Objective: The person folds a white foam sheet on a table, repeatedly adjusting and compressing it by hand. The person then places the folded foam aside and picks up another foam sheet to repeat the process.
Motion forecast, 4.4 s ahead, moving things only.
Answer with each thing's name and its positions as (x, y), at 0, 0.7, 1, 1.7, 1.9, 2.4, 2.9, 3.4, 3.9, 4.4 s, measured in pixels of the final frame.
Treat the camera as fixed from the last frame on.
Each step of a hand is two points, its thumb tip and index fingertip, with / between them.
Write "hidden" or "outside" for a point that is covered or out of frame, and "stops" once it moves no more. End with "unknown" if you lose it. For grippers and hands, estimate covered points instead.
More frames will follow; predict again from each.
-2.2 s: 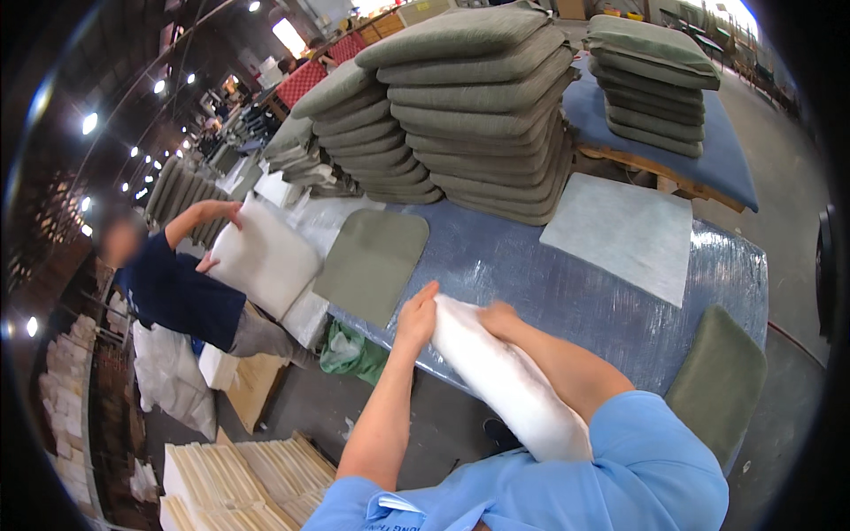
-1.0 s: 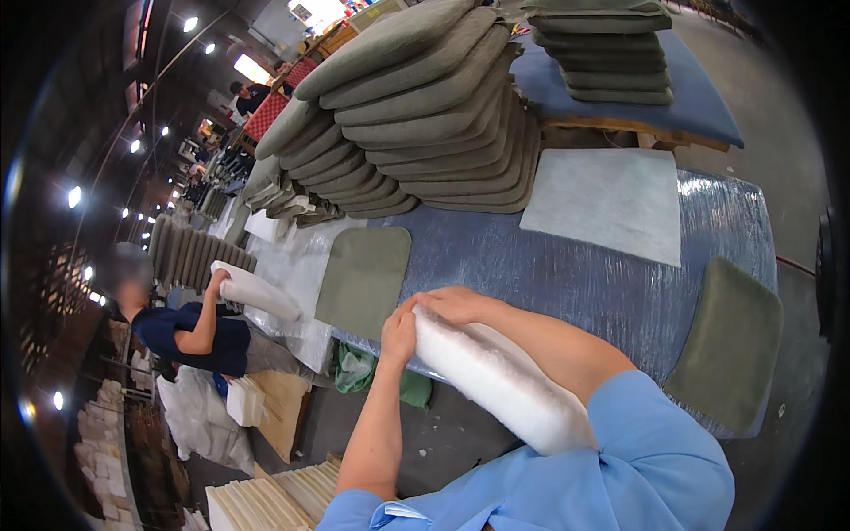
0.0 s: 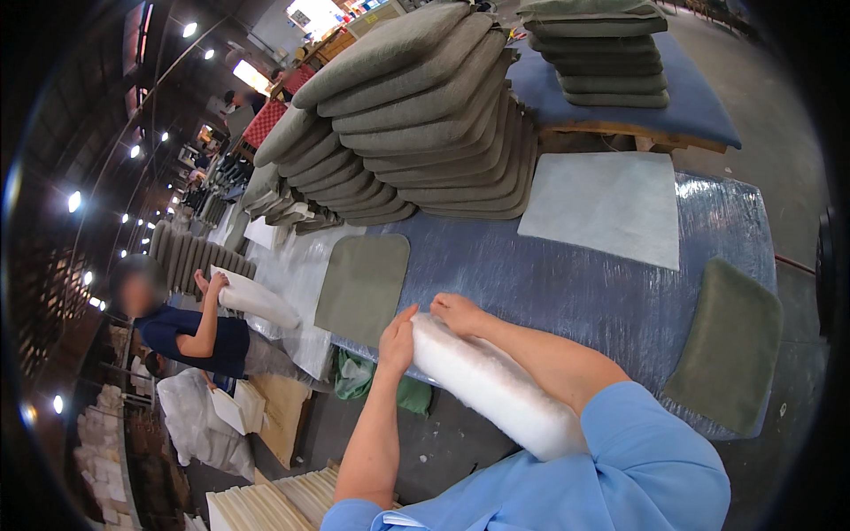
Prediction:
white foam cushion pad: (497, 385) (500, 396) (505, 388) (511, 389) (511, 390) (506, 382) (511, 377) (515, 374) (508, 377) (499, 395)
left hand: (403, 323)/(412, 308) (403, 323)/(412, 320) (410, 320)/(416, 317) (428, 326)/(417, 310) (437, 327)/(428, 320) (434, 342)/(427, 321) (472, 356)/(466, 328) (497, 346)/(486, 322) (475, 348)/(472, 326) (445, 366)/(410, 350)
right hand: (423, 309)/(427, 313) (413, 332)/(423, 341) (454, 326)/(463, 337) (460, 327)/(470, 338) (454, 326)/(457, 337) (480, 335)/(487, 345) (488, 325)/(493, 339) (500, 340)/(502, 350) (491, 330)/(489, 342) (491, 344)/(495, 356)

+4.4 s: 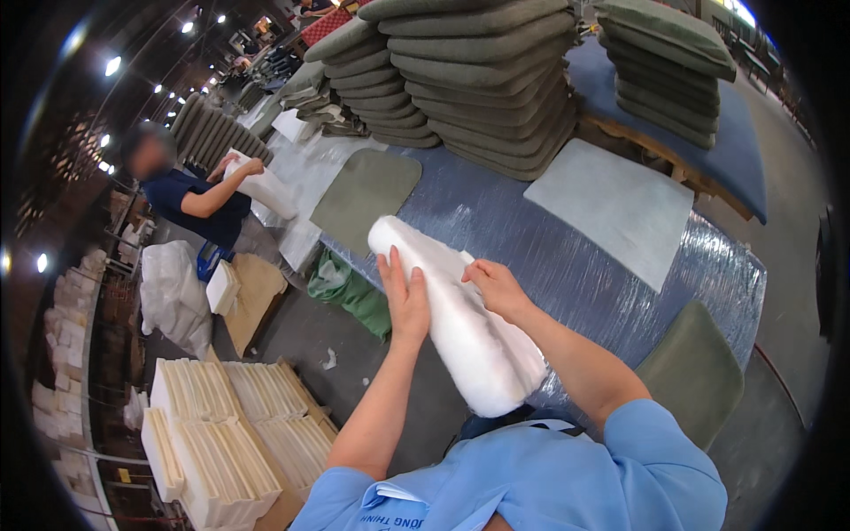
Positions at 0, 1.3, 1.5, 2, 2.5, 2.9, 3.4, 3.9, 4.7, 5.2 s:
right hand: (470, 269)/(470, 283) (464, 281)/(471, 291) (442, 267)/(446, 280) (459, 275)/(466, 280) (465, 277)/(472, 288) (464, 320)/(469, 330) (476, 324)/(484, 328) (479, 357)/(493, 362) (489, 321)/(495, 333) (475, 322)/(483, 334)

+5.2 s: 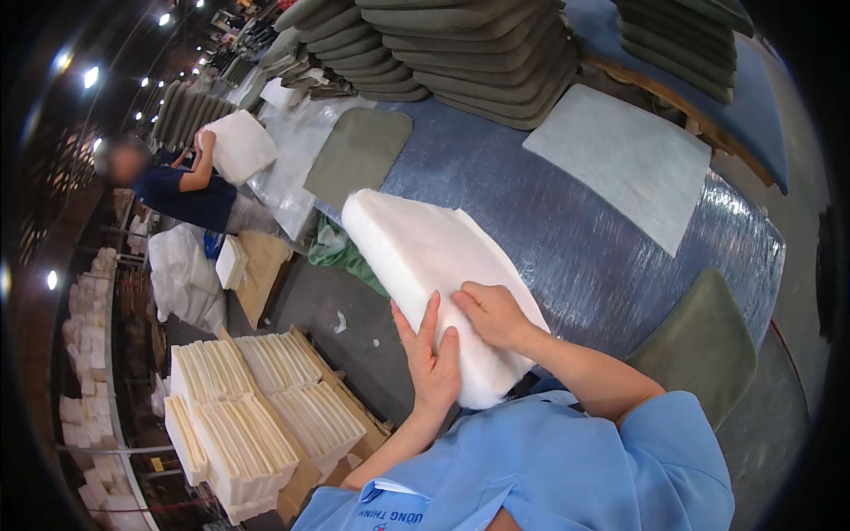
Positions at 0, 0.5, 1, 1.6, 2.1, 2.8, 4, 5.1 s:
white foam cushion pad: (441, 279) (443, 285) (449, 295) (429, 263) (438, 222) (396, 213) (399, 196) (414, 180)
left hand: (450, 333)/(432, 295) (439, 338)/(424, 301) (422, 337)/(400, 302) (362, 300)/(408, 270) (369, 179)/(368, 170) (363, 161)/(351, 134) (366, 189)/(356, 155) (459, 287)/(420, 219)
right hand: (459, 296)/(469, 307) (472, 300)/(480, 297) (505, 296)/(505, 295) (474, 274)/(472, 273) (437, 167)/(440, 179) (369, 144)/(384, 157) (437, 210)/(446, 220) (485, 206)/(483, 226)

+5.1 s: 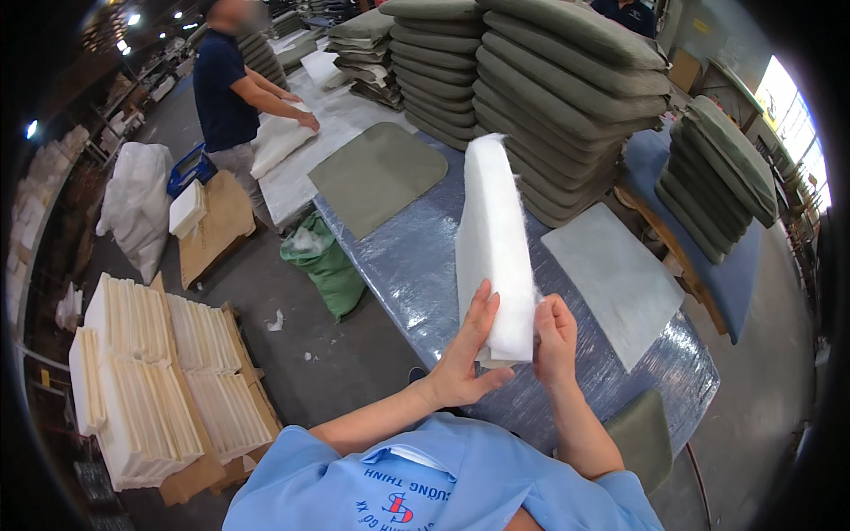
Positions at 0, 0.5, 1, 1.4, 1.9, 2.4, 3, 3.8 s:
white foam cushion pad: (495, 252) (484, 244) (486, 242) (487, 241) (494, 236) (523, 269) (482, 199) (480, 217)
left hand: (510, 367)/(496, 295) (504, 362)/(498, 297) (496, 359)/(510, 313) (501, 341)/(518, 302) (500, 324)/(535, 304) (471, 156)/(486, 159) (471, 191)/(494, 175) (490, 237)/(498, 220)
right hand: (544, 302)/(531, 316) (487, 343)/(507, 325) (515, 314)/(513, 325) (519, 295)/(508, 304) (526, 218)/(520, 220) (525, 207)/(520, 211) (510, 215)/(495, 215) (485, 263)/(491, 270)

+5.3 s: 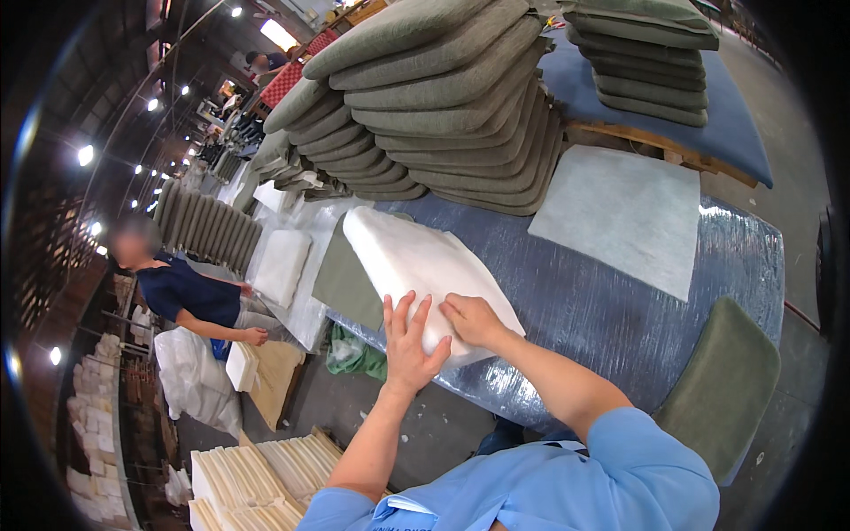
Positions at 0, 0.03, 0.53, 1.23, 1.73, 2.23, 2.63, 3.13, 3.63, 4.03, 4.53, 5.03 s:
white foam cushion pad: (428, 279) (431, 277) (428, 278) (428, 281) (440, 281) (433, 283) (426, 271) (435, 265) (429, 260) (431, 248) (467, 243) (477, 306)
left hand: (447, 340)/(428, 300) (449, 339)/(430, 299) (449, 338)/(429, 297) (447, 339)/(428, 295) (445, 336)/(428, 295) (404, 308)/(382, 279) (422, 296)/(401, 278) (441, 283)/(414, 264) (445, 267)/(428, 240) (373, 194)/(371, 179) (408, 176)/(433, 188) (398, 250)/(418, 267)
right hand: (446, 305)/(451, 310) (451, 302)/(457, 307) (441, 302)/(445, 299) (470, 315)/(473, 313) (520, 293)/(521, 295) (487, 283)/(482, 292) (461, 302)/(470, 311) (479, 309)/(486, 311) (484, 257)/(483, 267) (434, 210)/(458, 221) (468, 234)/(492, 213) (510, 259)/(520, 253)

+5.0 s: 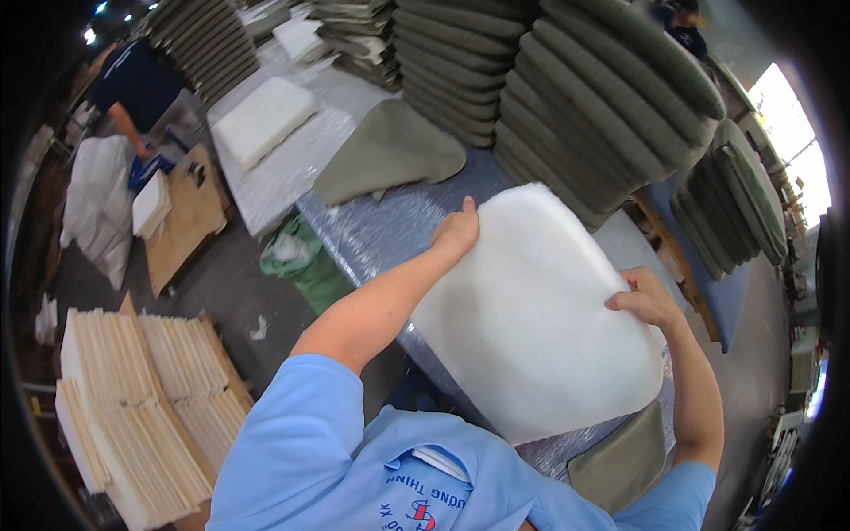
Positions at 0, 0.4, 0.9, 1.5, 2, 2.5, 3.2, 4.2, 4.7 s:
white foam cushion pad: (534, 316) (516, 374) (512, 377) (507, 375) (499, 370) (512, 378) (507, 368) (505, 373) (512, 388)
left hand: (470, 199)/(463, 225) (442, 282)/(435, 295) (454, 397)/(455, 372) (413, 361)/(403, 346) (401, 349)/(390, 363) (476, 286)/(471, 286) (446, 306)/(452, 313) (417, 346)/(416, 362) (440, 429)/(448, 440)
right hand: (613, 308)/(609, 301) (572, 331)/(577, 321) (609, 427)/(604, 425) (513, 462)/(523, 452) (502, 477)/(508, 464) (577, 404)/(571, 407) (587, 421)/(570, 426) (564, 456)/(553, 461) (579, 419)/(590, 407)

